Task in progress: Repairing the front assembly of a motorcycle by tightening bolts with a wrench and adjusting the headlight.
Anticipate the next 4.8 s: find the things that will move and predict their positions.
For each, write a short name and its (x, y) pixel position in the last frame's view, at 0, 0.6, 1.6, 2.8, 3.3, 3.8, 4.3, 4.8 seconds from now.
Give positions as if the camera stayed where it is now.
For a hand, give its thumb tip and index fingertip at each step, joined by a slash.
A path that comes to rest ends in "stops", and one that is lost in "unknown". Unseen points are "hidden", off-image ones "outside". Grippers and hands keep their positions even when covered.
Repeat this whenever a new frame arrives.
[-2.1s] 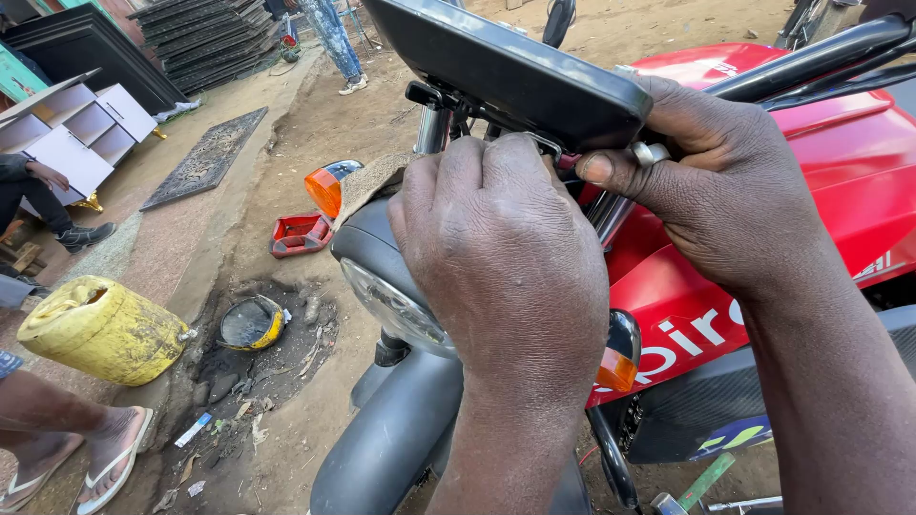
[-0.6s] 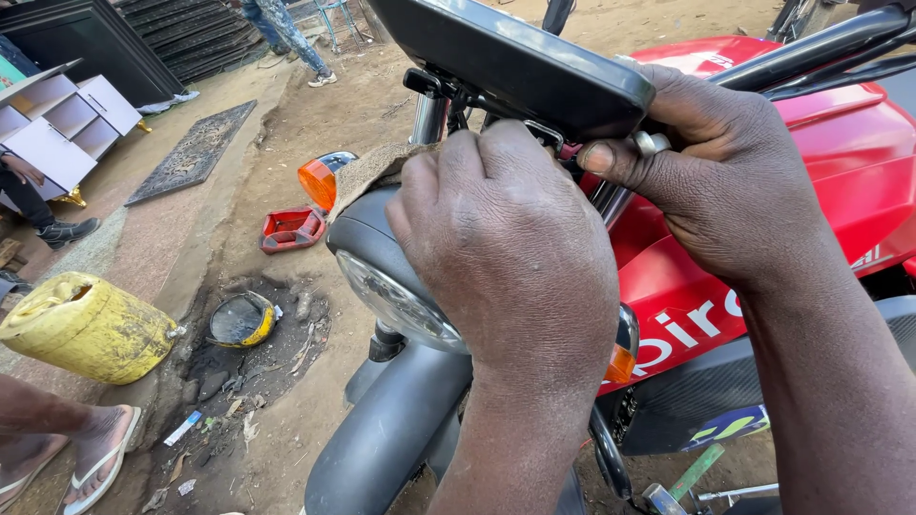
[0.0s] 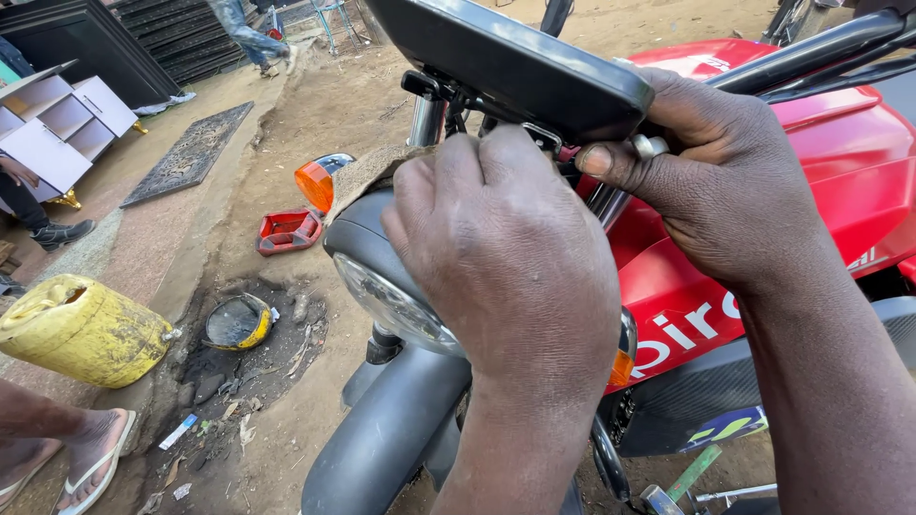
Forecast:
silver ring wrench: (648, 145) (646, 145) hidden (590, 69) (581, 73) (559, 79) hidden hidden
black motorcycle display panel: (510, 63) (510, 67) (508, 59) (504, 63) (501, 71) (493, 74) (500, 68) (490, 74)
left hand: (514, 164)/(521, 173) (518, 162)/(521, 174) (410, 149)/(420, 150) (423, 114)/(412, 117) (428, 117)/(414, 150) (419, 112)/(390, 139) (435, 112)/(430, 124) (428, 134)/outside
right hand: (579, 160)/(570, 101) (577, 160)/(570, 98) (619, 128)/(584, 91) (515, 128)/(538, 66) (513, 133)/(532, 66) (513, 162)/(513, 61) (525, 156)/(534, 69) (515, 158)/(526, 68)

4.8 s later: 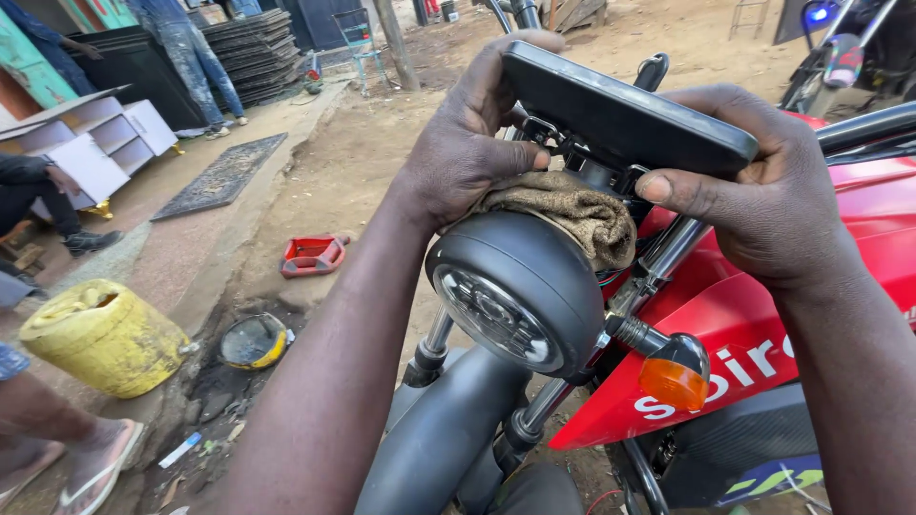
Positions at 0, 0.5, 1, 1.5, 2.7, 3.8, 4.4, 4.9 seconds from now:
silver ring wrench: hidden hidden hidden (504, 222) (486, 107) (454, 138) (468, 127) (471, 111)
black motorcycle display panel: (627, 114) (616, 115) outside outside outside outside outside outside
left hand: (559, 162)/(553, 45) (541, 153)/(542, 66) outside outside outside outside outside outside
right hand: (644, 187)/(654, 112) (816, 99)/(801, 92) unknown

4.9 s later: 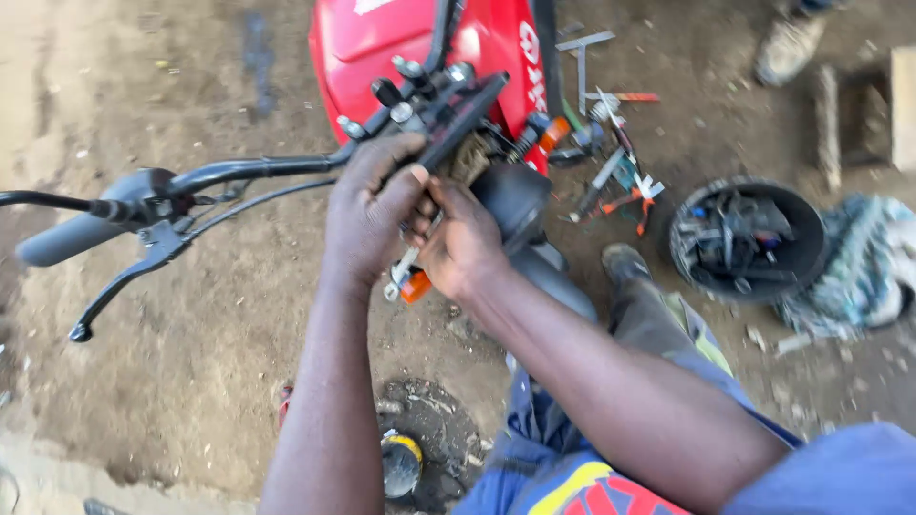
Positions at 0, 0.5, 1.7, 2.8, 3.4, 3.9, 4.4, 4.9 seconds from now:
black motorcycle display panel: (458, 126) (465, 127) (470, 138) stops

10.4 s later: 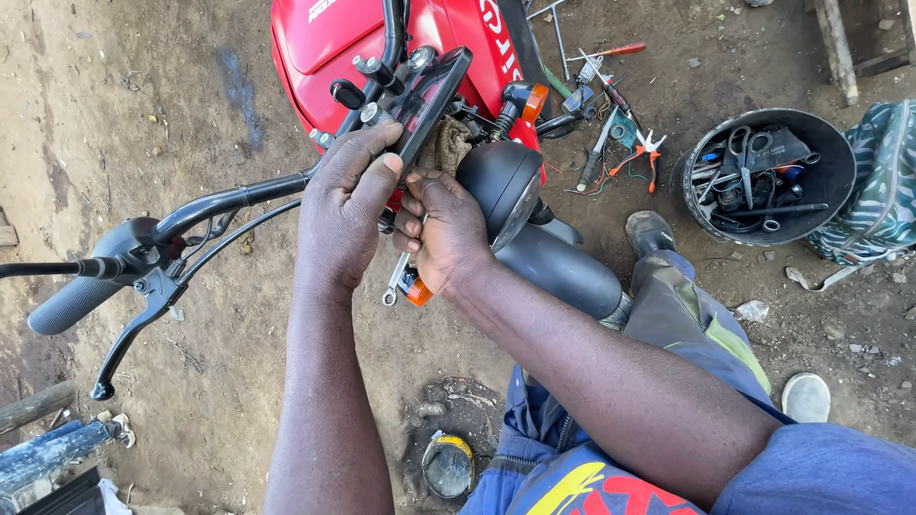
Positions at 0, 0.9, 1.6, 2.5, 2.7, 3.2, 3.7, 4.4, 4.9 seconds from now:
silver ring wrench: (404, 259) (405, 264) (400, 256) (398, 270) (395, 265) (405, 270) (405, 273) (432, 201) (416, 199)
left hand: (395, 155)/(397, 125) (400, 144)/(402, 112) (402, 146)/(403, 111) (403, 143)/(404, 111) (403, 145)/(404, 112) (404, 145)/(405, 113) (403, 144)/(406, 112) (438, 107)/(430, 71) (436, 103)/(428, 68)
right hand: (406, 176)/(413, 178) (409, 174)/(416, 184) (409, 174)/(414, 179) (409, 177)/(418, 188) (407, 176)/(417, 182) (407, 180)/(419, 186) (409, 179)/(421, 187) (443, 116)/(448, 118) (446, 110)/(449, 113)

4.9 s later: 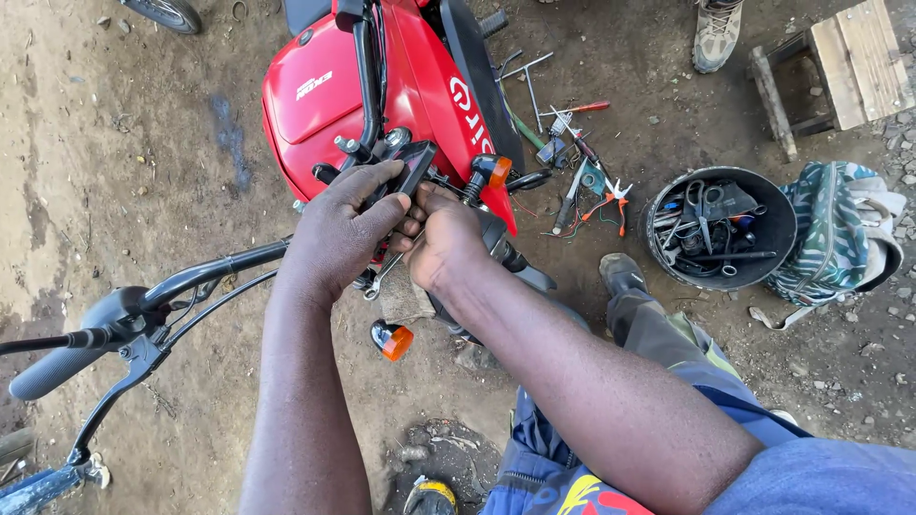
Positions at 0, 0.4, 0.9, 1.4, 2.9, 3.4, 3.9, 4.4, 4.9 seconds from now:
silver ring wrench: (392, 263) (403, 263) (469, 278) hidden (475, 178) (443, 229) (437, 211) (461, 157) (458, 166)
black motorcycle display panel: (402, 182) (404, 181) (393, 181) (415, 177) (391, 171) (382, 204) stops
left hand: (406, 194)/(401, 162) (404, 196)/(402, 163) (403, 196)/(399, 159) (405, 196)/(405, 157) (407, 200)/(398, 163) (412, 230)/(403, 216) (408, 230)/(401, 210) (414, 230)/(405, 215) (416, 233)/(413, 211)
right hand: (420, 185)/(422, 188) (421, 187)/(421, 192) (460, 248)/(434, 219) (421, 203)/(413, 202) (500, 190)/(501, 191) (440, 248)/(437, 242) (447, 233)/(448, 215) (488, 137)/(486, 140) (471, 150)/(467, 161)

